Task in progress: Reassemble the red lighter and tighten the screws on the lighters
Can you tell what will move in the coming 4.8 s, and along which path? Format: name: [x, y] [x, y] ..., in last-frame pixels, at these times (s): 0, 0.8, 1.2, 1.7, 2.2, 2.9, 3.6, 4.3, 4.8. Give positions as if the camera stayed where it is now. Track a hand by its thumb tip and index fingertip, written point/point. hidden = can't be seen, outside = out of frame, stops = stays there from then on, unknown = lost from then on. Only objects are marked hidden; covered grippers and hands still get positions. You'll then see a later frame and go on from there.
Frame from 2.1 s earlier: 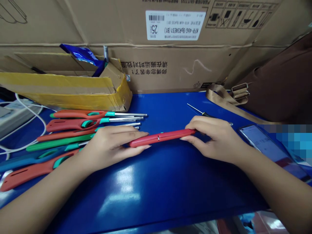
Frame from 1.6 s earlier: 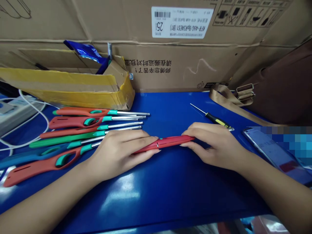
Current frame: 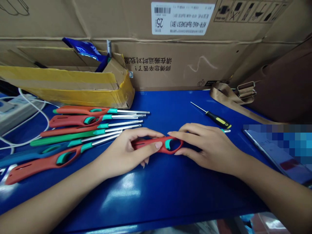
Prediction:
red lighter: [163, 144] [167, 143] [166, 140] [166, 136] [163, 135] [169, 141] [170, 140] [168, 143] [170, 143]
left hand: [162, 144]/[166, 140] [159, 151]/[167, 140] [157, 147]/[164, 138] [154, 143]/[159, 132] [156, 144]/[157, 133] [160, 150]/[168, 140] [160, 147]/[162, 137] [157, 149]/[164, 140] [157, 150]/[163, 139]
right hand: [177, 150]/[170, 135] [183, 145]/[179, 143] [184, 142]/[179, 140] [187, 139]/[183, 135] [186, 137]/[182, 136] [185, 138]/[178, 137] [186, 138]/[177, 134] [177, 150]/[171, 138] [181, 138]/[180, 130]

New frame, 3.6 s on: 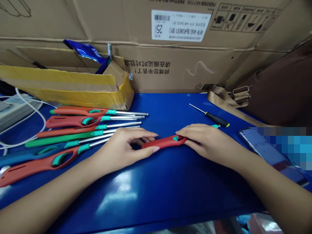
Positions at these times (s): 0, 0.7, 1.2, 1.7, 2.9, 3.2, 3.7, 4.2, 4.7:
red lighter: [168, 142] [166, 145] [168, 145] [168, 144] [179, 148] stops
black and yellow screwdriver: [211, 116] [211, 116] [211, 116] [200, 110] [197, 117] [196, 120] [198, 122] [204, 131] [197, 132]
left hand: [158, 148]/[160, 139] [155, 150]/[162, 142] [155, 152]/[161, 140] [150, 153]/[151, 149] [168, 156]/[166, 141] [160, 142]/[161, 133] [159, 142]/[161, 140] [162, 147]/[165, 148] [168, 167]/[169, 141]
right hand: [184, 140]/[175, 136] [175, 151]/[170, 140] [179, 140]/[178, 132] [204, 116]/[202, 112] [211, 108]/[204, 113] [210, 109]/[204, 114] [212, 110]/[206, 115] [220, 122]/[217, 119] [205, 111]/[202, 117]

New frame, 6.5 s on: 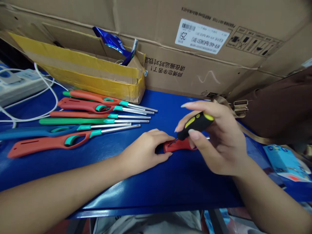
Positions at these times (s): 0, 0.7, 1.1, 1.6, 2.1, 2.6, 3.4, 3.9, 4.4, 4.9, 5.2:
black and yellow screwdriver: [191, 128] [195, 126] [192, 126] [197, 134] [192, 128] [191, 126] [190, 131] [190, 125] [193, 134] [189, 129] [190, 129]
right hand: [188, 134]/[186, 109] [203, 128]/[194, 102] [193, 131]/[189, 104] [207, 135]/[191, 115] [193, 132]/[191, 105] [191, 132]/[188, 107] [187, 138]/[184, 114] [195, 132]/[185, 105] [190, 137]/[184, 116] [188, 133]/[183, 106] [193, 132]/[186, 109]

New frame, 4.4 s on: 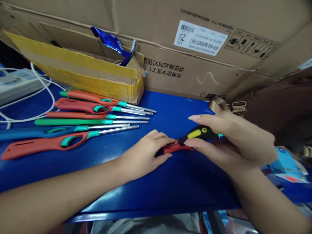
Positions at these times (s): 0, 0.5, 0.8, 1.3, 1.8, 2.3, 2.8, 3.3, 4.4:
right hand: [189, 139]/[182, 117] [186, 135]/[182, 107] [192, 133]/[184, 111] [192, 139]/[181, 111] [186, 137]/[185, 115] [191, 137]/[180, 115] [187, 139]/[181, 117] [190, 134]/[180, 112] [186, 141]/[175, 124]

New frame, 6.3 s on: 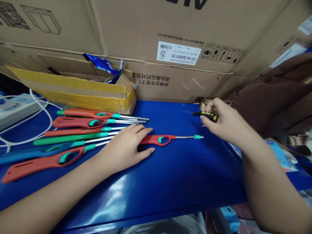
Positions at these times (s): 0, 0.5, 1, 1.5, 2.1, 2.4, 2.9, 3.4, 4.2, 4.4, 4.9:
red lighter: [156, 140] [157, 139] [156, 130] [158, 137] [157, 141] [157, 140] [160, 141] [161, 143] [160, 144] [159, 145] [160, 148]
black and yellow screwdriver: [192, 127] [201, 123] [201, 122] [201, 122] [201, 122] [201, 122] [201, 122] [201, 122] [213, 120] [214, 119] [222, 123]
orange lighter with teal trigger: [51, 162] [51, 162] [51, 162] [51, 162] [51, 162] [51, 162] [51, 162] [51, 162] [51, 162] [51, 162] [78, 149]
blue lighter: [41, 151] [41, 151] [41, 151] [41, 151] [41, 151] [41, 151] [41, 151] [41, 151] [41, 151] [41, 151] [31, 152]
green lighter: [69, 138] [69, 138] [69, 138] [69, 138] [69, 138] [69, 138] [69, 138] [69, 138] [69, 138] [69, 138] [88, 137]
slim orange lighter: [77, 132] [77, 132] [77, 132] [77, 132] [77, 132] [77, 132] [77, 132] [77, 132] [77, 132] [77, 132] [92, 131]
red lighter with teal trigger: [85, 124] [85, 124] [85, 124] [85, 124] [85, 124] [85, 124] [85, 124] [85, 124] [85, 124] [85, 124] [99, 126]
orange lighter with teal trigger: [91, 114] [91, 114] [91, 114] [91, 114] [91, 114] [91, 114] [91, 114] [91, 114] [91, 114] [91, 114] [97, 115]
left hand: [151, 147]/[153, 130] [152, 142]/[158, 135] [150, 134]/[155, 128] [159, 143]/[158, 140] [159, 147]/[159, 143] [159, 146]/[159, 143] [154, 147]/[161, 137] [152, 148]/[160, 139] [150, 149]/[162, 140] [149, 153]/[163, 142] [98, 156]/[104, 114]

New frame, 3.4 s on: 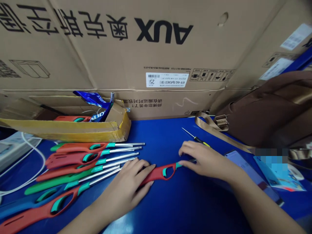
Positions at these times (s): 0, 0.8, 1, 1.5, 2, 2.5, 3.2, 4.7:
red lighter: [159, 174] [158, 177] [157, 178] [158, 182] [156, 182] [154, 194] [156, 201] [161, 185]
black and yellow screwdriver: [199, 141] [211, 136] [212, 135] [221, 142] stops
orange lighter with teal trigger: [44, 211] [44, 211] [44, 211] [74, 190] [83, 188] hidden hidden [165, 163]
blue lighter: [34, 200] [34, 200] [34, 200] [24, 204] [12, 207] [84, 192] [136, 166] [164, 154]
green lighter: [62, 179] [62, 179] [62, 179] [84, 174] [92, 172] [134, 165] hidden [172, 138]
slim orange lighter: [70, 170] [70, 170] [70, 170] [89, 166] hidden hidden hidden hidden
red lighter with teal trigger: [79, 159] [79, 159] [79, 159] [95, 158] [95, 162] [128, 152] [145, 144] [162, 130]
orange lighter with teal trigger: [86, 148] [86, 148] [86, 148] [92, 147] [93, 147] [126, 145] [153, 136] [154, 120]
left hand: [149, 181]/[157, 168] [147, 184]/[159, 171] [147, 189]/[161, 174] [93, 203]/[97, 153] [92, 195]/[96, 159] [136, 179]/[135, 154] [171, 157]/[164, 137] [165, 139]/[159, 124]
right hand: [182, 159]/[183, 157] [213, 139]/[208, 133] [214, 138]/[211, 132] [173, 184]/[164, 167] [167, 190]/[163, 175] [168, 199]/[163, 180] [168, 206]/[164, 157] [169, 186]/[168, 150]

